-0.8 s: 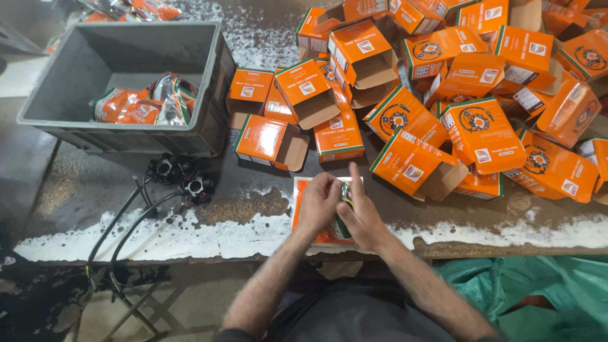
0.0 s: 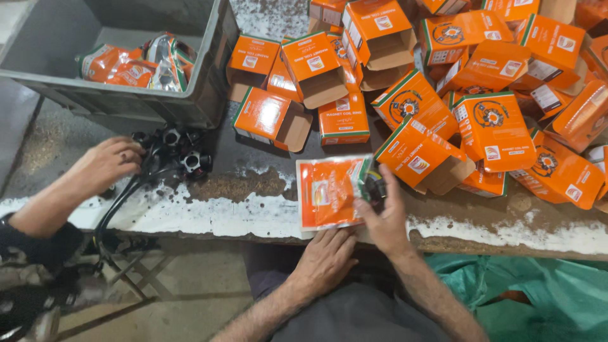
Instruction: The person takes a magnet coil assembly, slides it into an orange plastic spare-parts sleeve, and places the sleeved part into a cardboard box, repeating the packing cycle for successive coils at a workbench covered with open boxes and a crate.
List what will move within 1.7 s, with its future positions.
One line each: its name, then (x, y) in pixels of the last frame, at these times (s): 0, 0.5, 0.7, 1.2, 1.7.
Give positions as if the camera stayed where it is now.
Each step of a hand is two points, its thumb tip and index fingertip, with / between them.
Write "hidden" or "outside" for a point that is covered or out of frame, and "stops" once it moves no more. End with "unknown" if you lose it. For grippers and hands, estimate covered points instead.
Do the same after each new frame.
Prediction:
black magnet coil assembly: (373, 188) (381, 221) (366, 217) (357, 208) hidden
orange plastic spare-parts sleeve: (331, 194) (352, 241) (355, 241) (343, 218) hidden
left hand: (355, 265)/(355, 240) (345, 210)/(348, 197) (342, 203)/(343, 202) (332, 185)/(330, 187) unknown
right hand: (357, 201)/(379, 167) (381, 239)/(395, 197) (375, 231)/(382, 211) (384, 215)/(384, 209) (397, 223)/(405, 212)

